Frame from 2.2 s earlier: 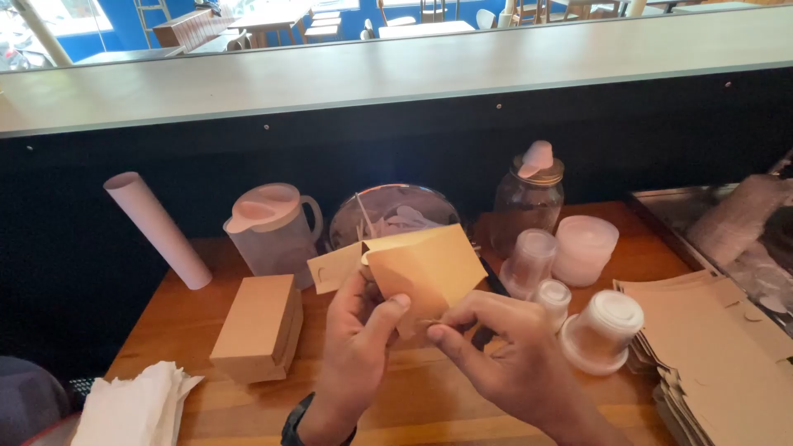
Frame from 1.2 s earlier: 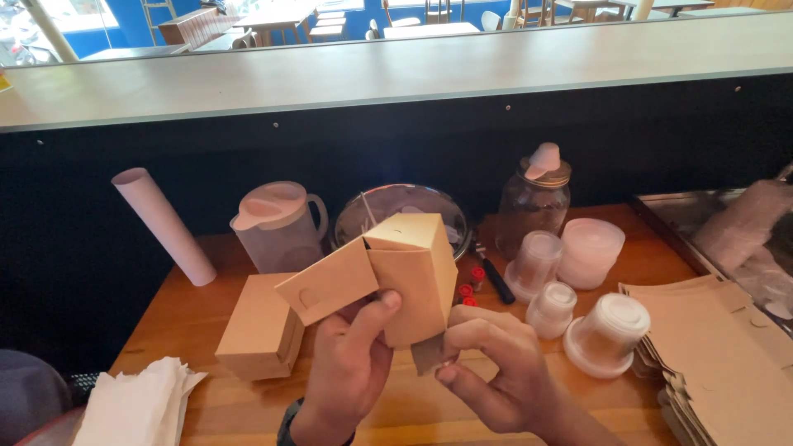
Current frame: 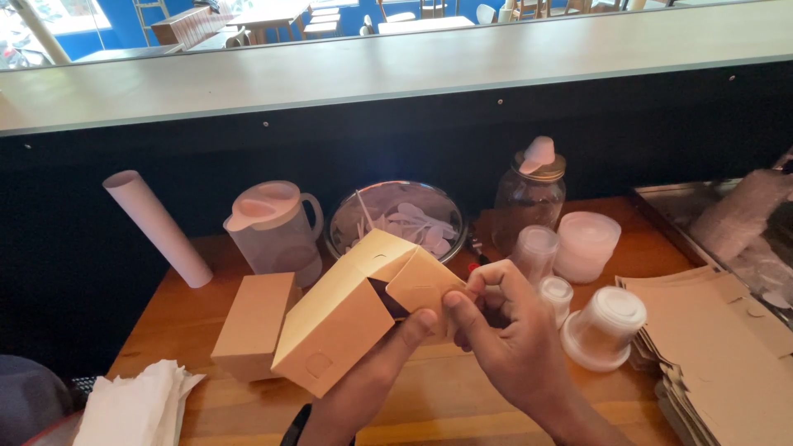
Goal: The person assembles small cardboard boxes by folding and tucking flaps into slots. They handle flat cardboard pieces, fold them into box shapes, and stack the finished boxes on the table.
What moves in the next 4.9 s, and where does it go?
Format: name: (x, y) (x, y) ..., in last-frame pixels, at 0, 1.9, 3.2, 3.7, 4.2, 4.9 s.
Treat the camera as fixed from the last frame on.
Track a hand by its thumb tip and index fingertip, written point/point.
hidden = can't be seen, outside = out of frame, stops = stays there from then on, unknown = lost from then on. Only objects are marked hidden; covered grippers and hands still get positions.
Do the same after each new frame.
small brown cardboard box: (365, 307) (384, 336) (436, 290) (417, 260) (399, 278) (395, 289)
left hand: (442, 332)/(391, 270) (418, 394)/(429, 375) (428, 359)/(453, 323) (458, 325)/(454, 288) (458, 320)/(438, 279) (445, 313)/(422, 282)
right hand: (453, 298)/(474, 303) (478, 324)/(430, 326) (514, 319)/(499, 324) (486, 296)/(497, 265) (477, 292)/(502, 258) (470, 292)/(490, 256)

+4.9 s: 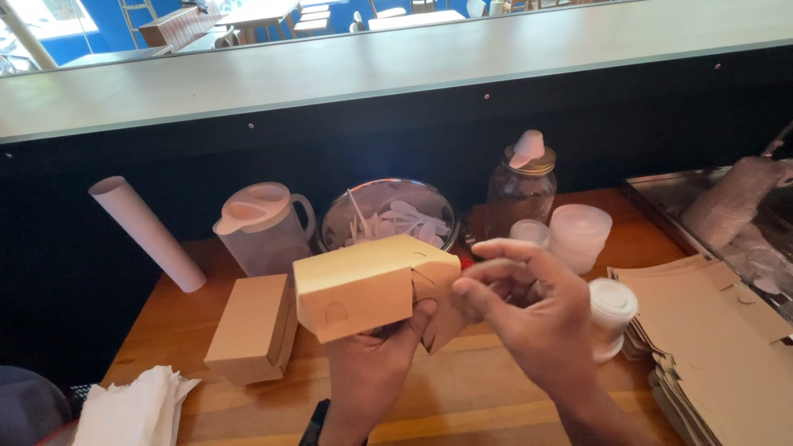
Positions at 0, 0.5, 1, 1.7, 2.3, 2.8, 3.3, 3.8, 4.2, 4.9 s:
small brown cardboard box: (382, 287) (387, 298) (383, 296) (372, 288) (411, 265) (441, 282) (427, 348) (438, 361) (432, 358) (428, 366)
left hand: (433, 310)/(409, 279) (439, 322)/(394, 271) (424, 314)/(410, 286) (409, 293)/(403, 282) (437, 339)/(447, 319) (398, 313)/(370, 274) (388, 363)/(391, 300) (377, 380)/(410, 343) (396, 414)/(412, 346) (410, 385)/(397, 331)
right hand: (456, 288)/(475, 251) (457, 284)/(489, 248) (447, 291)/(482, 253) (429, 310)/(445, 295) (412, 353)/(442, 236) (522, 227)/(510, 211) (450, 312)/(440, 299) (489, 361)/(454, 327) (475, 359)/(467, 306) (433, 328)/(439, 308)

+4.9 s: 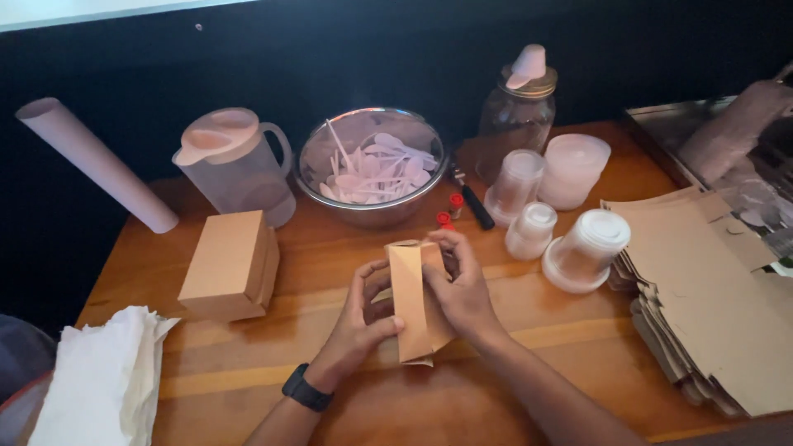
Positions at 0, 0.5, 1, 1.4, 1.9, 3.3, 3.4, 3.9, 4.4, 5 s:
small brown cardboard box: (419, 301) (385, 281) (385, 287) (398, 293) (235, 221) (215, 240) stops
brown cardboard box blank: (716, 287) (716, 287) (716, 287) (716, 287) (716, 287) (716, 287) (716, 287) (732, 286) (728, 288) outside
left hand: (400, 318)/(387, 266) (373, 291)/(368, 262) (387, 304)/(354, 249) (398, 316)/(365, 244) (247, 248)/(205, 216) (403, 314)/(397, 280) (404, 315)/(397, 280) (405, 316)/(398, 283) (404, 315)/(397, 283) (410, 327)/(416, 311)
right hand: (424, 262)/(431, 242) (402, 317)/(395, 277) (419, 329)/(402, 257) (419, 349)/(412, 254) (392, 342)/(378, 304) (686, 300)/(691, 292) (679, 303)/(681, 292) (673, 293)/(673, 296) (710, 309)/(689, 305) outside

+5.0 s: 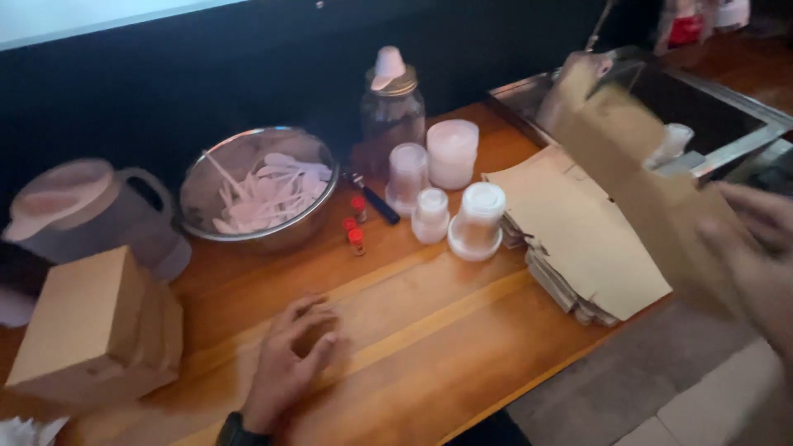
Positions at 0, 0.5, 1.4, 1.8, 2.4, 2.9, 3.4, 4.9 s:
brown cardboard box blank: (650, 192) (387, 360) (352, 354) (361, 373) (355, 359) (334, 345) (324, 342) (296, 358)
left hand: (334, 337)/(338, 320) (318, 369)/(312, 328) (281, 311)/(277, 298) (282, 307)/(275, 284) (274, 299)/(275, 276) (232, 294)/(233, 286) (216, 297)/(223, 285) (271, 299)/(270, 298)
right hand: (691, 236)/(705, 204) (355, 435)/(329, 431) (306, 270)/(301, 275) (309, 292)/(311, 269) (283, 333)/(281, 292) (318, 259)/(326, 230) (328, 257)/(320, 247) (292, 311)/(301, 310)

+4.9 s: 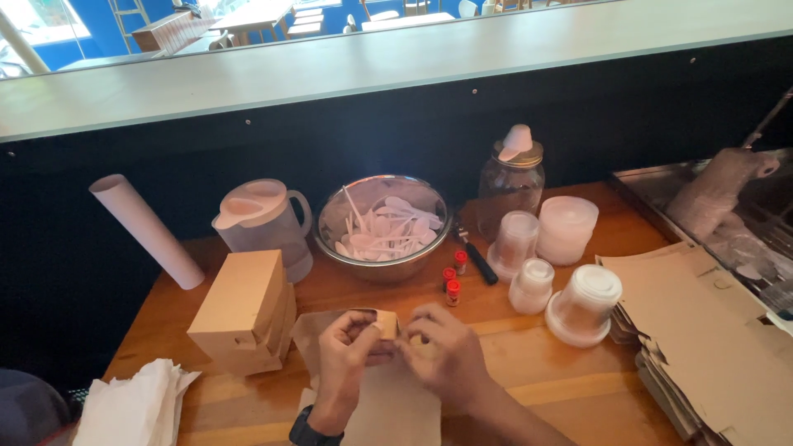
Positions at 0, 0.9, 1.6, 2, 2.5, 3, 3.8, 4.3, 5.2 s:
brown cardboard box blank: (378, 387) (379, 375) (376, 377) (377, 377) (376, 378) (367, 376) (365, 374) (368, 374) (361, 372)
left hand: (380, 324)/(378, 322) (399, 329)/(399, 328) (399, 335)/(399, 332) (402, 334)/(401, 329) (398, 333)/(400, 330) (405, 336)/(403, 332) (391, 331)/(392, 332) stops
right hand: (398, 340)/(406, 341) (409, 325)/(414, 330) (409, 329)/(404, 327) (415, 324)/(409, 325) (409, 328)/(407, 331) (409, 327)/(419, 339) (402, 332)/(405, 314) (404, 336)/(400, 326) (407, 329)/(407, 325)

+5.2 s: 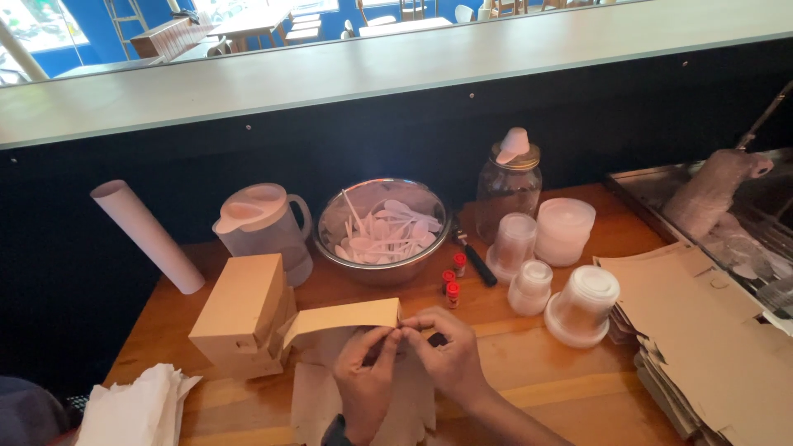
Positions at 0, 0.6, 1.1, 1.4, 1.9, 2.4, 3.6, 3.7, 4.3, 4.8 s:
brown cardboard box blank: (362, 374) (366, 372) (361, 374) (360, 368) (371, 348) (385, 278) (407, 248) (398, 266) (357, 284) (387, 290)
left hand: (397, 333)/(396, 332) (395, 333)/(397, 337) (396, 336)/(393, 333) (394, 335)/(388, 332) (396, 322)/(397, 317) (333, 241)/(340, 241) (428, 300)/(431, 294) (418, 298)/(416, 296) (425, 292)/(397, 268) (419, 295)/(383, 260)
right hand: (407, 330)/(407, 327) (405, 333)/(403, 329) (389, 354)/(402, 332) (403, 342)/(399, 328) (413, 329)/(400, 313) (434, 290)/(404, 277) (462, 272)/(456, 276) (467, 277)/(454, 281) (435, 267)/(430, 248) (439, 264)/(457, 235)

